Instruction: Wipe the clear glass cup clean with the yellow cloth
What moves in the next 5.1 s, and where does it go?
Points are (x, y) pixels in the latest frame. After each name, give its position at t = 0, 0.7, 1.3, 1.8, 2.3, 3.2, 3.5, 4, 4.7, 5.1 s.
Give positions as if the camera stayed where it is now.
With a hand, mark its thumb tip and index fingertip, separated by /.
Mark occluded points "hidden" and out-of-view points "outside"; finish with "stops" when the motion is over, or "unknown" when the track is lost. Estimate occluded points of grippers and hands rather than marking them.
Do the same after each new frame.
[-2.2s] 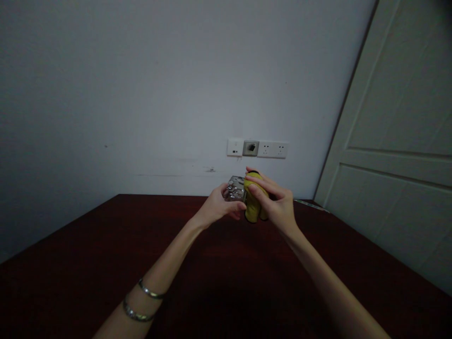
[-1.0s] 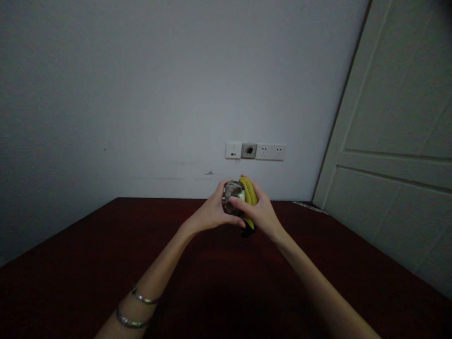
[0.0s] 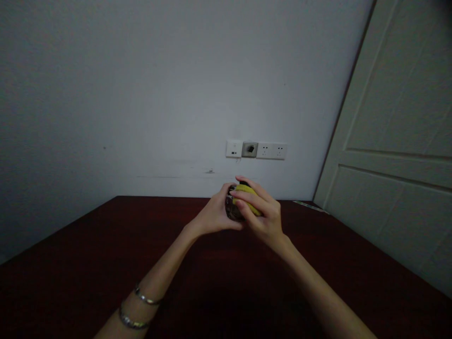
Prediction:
clear glass cup: (234, 203) (234, 201) (237, 203) (234, 201) (231, 195) (230, 189) (235, 196) stops
yellow cloth: (248, 200) (246, 199) (252, 203) (252, 199) (246, 197) (238, 194) (251, 201) (252, 204) (249, 198) (251, 200)
left hand: (248, 226)/(243, 187) (248, 221)/(242, 188) (248, 228)/(244, 189) (248, 223)/(244, 194) (247, 216)/(242, 188) (243, 208)/(235, 186) (251, 212)/(239, 188) (251, 217)/(243, 192) (243, 212)/(246, 200) (241, 230)/(235, 176)
right hand: (239, 202)/(231, 194) (238, 202)/(229, 194) (244, 191)/(238, 187) (246, 194)/(239, 187) (239, 206)/(232, 198) (231, 214)/(221, 205) (247, 192)/(242, 184) (250, 191)/(242, 184) (233, 219)/(237, 179) (232, 210)/(242, 174)

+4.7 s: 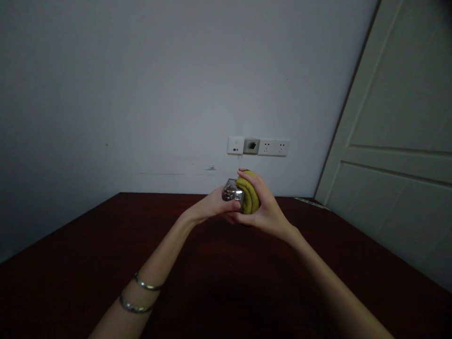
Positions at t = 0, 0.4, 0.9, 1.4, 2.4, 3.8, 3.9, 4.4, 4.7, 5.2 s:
left hand: (243, 206)/(246, 195) (241, 224)/(236, 172) (243, 214)/(234, 181) (247, 216)/(237, 182) (246, 212)/(237, 185) (244, 207)/(240, 187) (243, 207)/(239, 189) (243, 203)/(240, 192) (244, 203)/(244, 197) (239, 228)/(232, 174)
right hand: (233, 214)/(237, 174) (232, 205)/(243, 169) (235, 199)/(240, 170) (246, 186)/(239, 176) (239, 195)/(231, 184) (243, 193)/(239, 182) (241, 198)/(236, 189) (241, 204)/(236, 180) (229, 217)/(235, 177) (233, 206)/(242, 174)

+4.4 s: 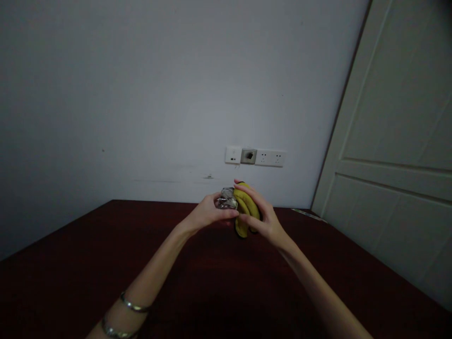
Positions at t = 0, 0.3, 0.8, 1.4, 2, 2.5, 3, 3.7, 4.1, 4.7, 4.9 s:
yellow cloth: (246, 208) (244, 205) (248, 208) (238, 206) (240, 202) (241, 202) (240, 198) (250, 199) (242, 198) (239, 198) (246, 200)
left hand: (241, 213)/(238, 201) (242, 213)/(242, 207) (236, 240)/(230, 182) (236, 223)/(235, 191) (237, 226)/(236, 189) (238, 226)/(236, 195) (235, 223)/(234, 195) (244, 225)/(240, 196) (242, 217)/(239, 193) (241, 220)/(237, 194) (245, 220)/(239, 196)
right hand: (239, 214)/(234, 188) (226, 228)/(233, 186) (231, 216)/(240, 182) (231, 217)/(225, 202) (236, 211)/(226, 200) (235, 209)/(225, 199) (232, 207)/(224, 197) (243, 201)/(236, 190) (235, 210)/(227, 199) (233, 210)/(225, 199) (240, 201)/(233, 191)

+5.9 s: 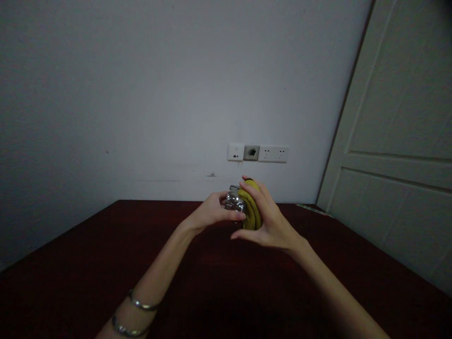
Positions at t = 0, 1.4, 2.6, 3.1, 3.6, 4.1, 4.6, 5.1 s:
yellow cloth: (251, 204) (250, 199) (246, 199) (242, 199) (249, 203) (246, 203) (247, 203) (252, 203)
left hand: (249, 219)/(247, 204) (247, 222)/(238, 184) (241, 227)/(242, 188) (242, 226)/(241, 190) (248, 219)/(242, 191) (247, 215)/(238, 187) (245, 219)/(240, 188) (247, 215)/(244, 194)
right hand: (234, 237)/(240, 184) (246, 208)/(237, 193) (241, 207)/(232, 196) (238, 210)/(229, 196) (242, 207)/(235, 190) (238, 210)/(230, 192) (240, 208)/(233, 190) (242, 207)/(237, 188)

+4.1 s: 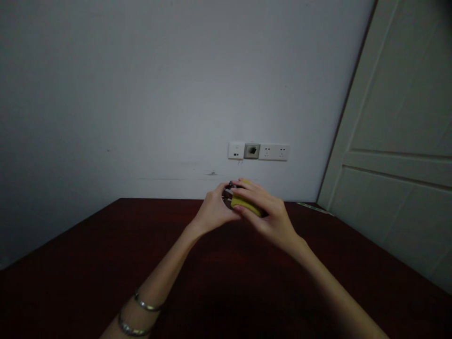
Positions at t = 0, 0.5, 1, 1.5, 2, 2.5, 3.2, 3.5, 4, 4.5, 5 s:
clear glass cup: (230, 196) (231, 198) (232, 196) (236, 195) (239, 203) (238, 204) (237, 209) (234, 208) (235, 208) (234, 200) (239, 204)
yellow cloth: (246, 202) (247, 202) (252, 203) (255, 203) (254, 202) (252, 206) (251, 208) (248, 206) (249, 203) (247, 199) (256, 200)
left hand: (247, 214)/(239, 186) (245, 218)/(240, 187) (247, 215)/(244, 193) (249, 209)/(246, 196) (246, 223)/(252, 213) (247, 235)/(244, 191) (244, 236)/(242, 195) (244, 234)/(242, 192) (247, 233)/(241, 191) (247, 221)/(237, 194) (255, 229)/(245, 194)
right hand: (238, 209)/(230, 192) (240, 207)/(233, 190) (242, 206)/(238, 188) (242, 215)/(246, 174) (234, 219)/(245, 178) (233, 219)/(242, 177) (244, 194)/(243, 177) (239, 215)/(234, 190) (241, 209)/(236, 185) (238, 204)/(232, 196) (247, 198)/(242, 190)

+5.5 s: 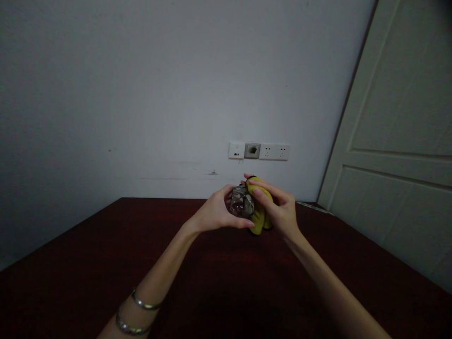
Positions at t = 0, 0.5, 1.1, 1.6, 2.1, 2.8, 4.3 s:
yellow cloth: (260, 204) (258, 206) (251, 201) (257, 201) (252, 196) (252, 203) (254, 200)
left hand: (255, 227)/(248, 192) (251, 224)/(247, 193) (249, 215)/(249, 206) (247, 229)/(243, 185) (248, 220)/(239, 183) (251, 224)/(245, 182) (255, 220)/(247, 188)
right hand: (254, 192)/(248, 184) (256, 187)/(247, 182) (235, 228)/(237, 185) (238, 205)/(247, 176) (246, 202)/(240, 188) (244, 208)/(235, 197) (247, 207)/(238, 195)

